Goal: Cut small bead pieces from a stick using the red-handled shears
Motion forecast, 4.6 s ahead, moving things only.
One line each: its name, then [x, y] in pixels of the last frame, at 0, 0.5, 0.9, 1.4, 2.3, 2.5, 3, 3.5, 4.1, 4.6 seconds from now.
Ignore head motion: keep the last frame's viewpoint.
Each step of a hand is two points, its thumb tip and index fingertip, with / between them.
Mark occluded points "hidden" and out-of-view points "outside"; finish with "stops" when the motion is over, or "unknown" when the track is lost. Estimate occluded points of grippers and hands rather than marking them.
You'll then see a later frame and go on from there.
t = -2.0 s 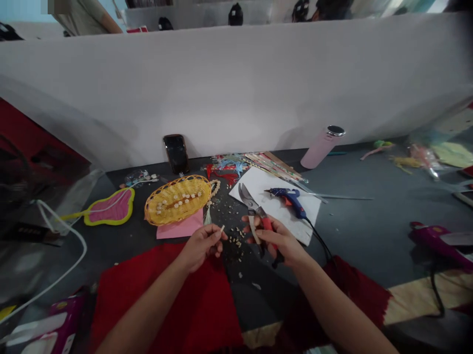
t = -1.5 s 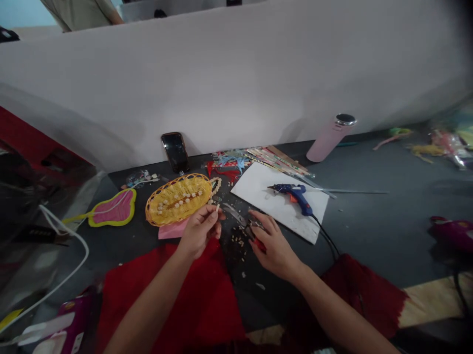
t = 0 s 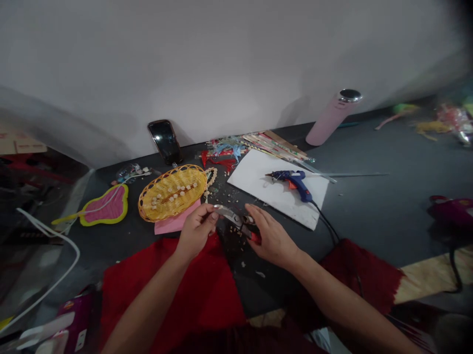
red-handled shears: [243, 226] [246, 232] [249, 219] [262, 207] [264, 211] stops
thin wooden stick: [211, 211] [216, 218] [217, 214] [223, 224] [209, 231] [208, 232] [208, 233] [212, 231] [221, 230] [225, 233]
left hand: [218, 213]/[218, 216] [220, 219]/[223, 224] [219, 214]/[221, 214] [226, 227]/[226, 225] [208, 234]/[215, 228] [207, 234]/[215, 230] [207, 235]/[214, 229] [212, 235]/[216, 225] [223, 233]/[223, 227] [226, 235]/[226, 233]
right hand: [253, 236]/[243, 211] [256, 241]/[240, 222] [258, 228]/[249, 207] [261, 215]/[264, 198] [227, 159]/[227, 156] [227, 160]/[228, 155] [229, 170]/[228, 171] [239, 228]/[235, 227] [235, 231]/[233, 234] [230, 232]/[229, 235]

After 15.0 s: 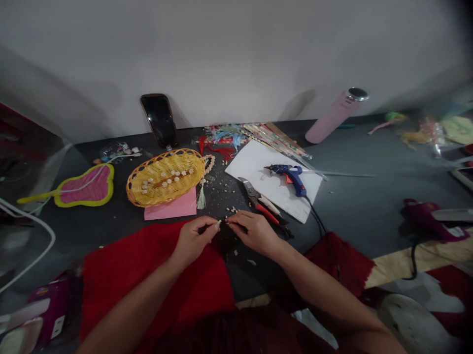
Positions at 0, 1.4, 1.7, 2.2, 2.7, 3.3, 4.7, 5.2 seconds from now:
red-handled shears: [260, 203] [252, 199] [242, 212] [233, 221] [231, 223] [231, 223] [234, 225] [235, 227]
thin wooden stick: [217, 223] [205, 211] [201, 210] [199, 208] [200, 210] [201, 211] [199, 215] [199, 219]
left hand: [217, 226]/[220, 229] [206, 213]/[208, 214] [203, 211]/[205, 211] [202, 212]/[204, 211] [204, 213]/[206, 212] [204, 214]/[207, 212] [205, 218]/[208, 221] [206, 221]/[209, 225]
right hand: [232, 224]/[225, 223] [248, 219]/[242, 208] [247, 224]/[238, 217] [245, 231]/[234, 224] [241, 231]/[232, 226] [243, 233]/[232, 224] [247, 233]/[229, 209] [247, 233]/[228, 213]

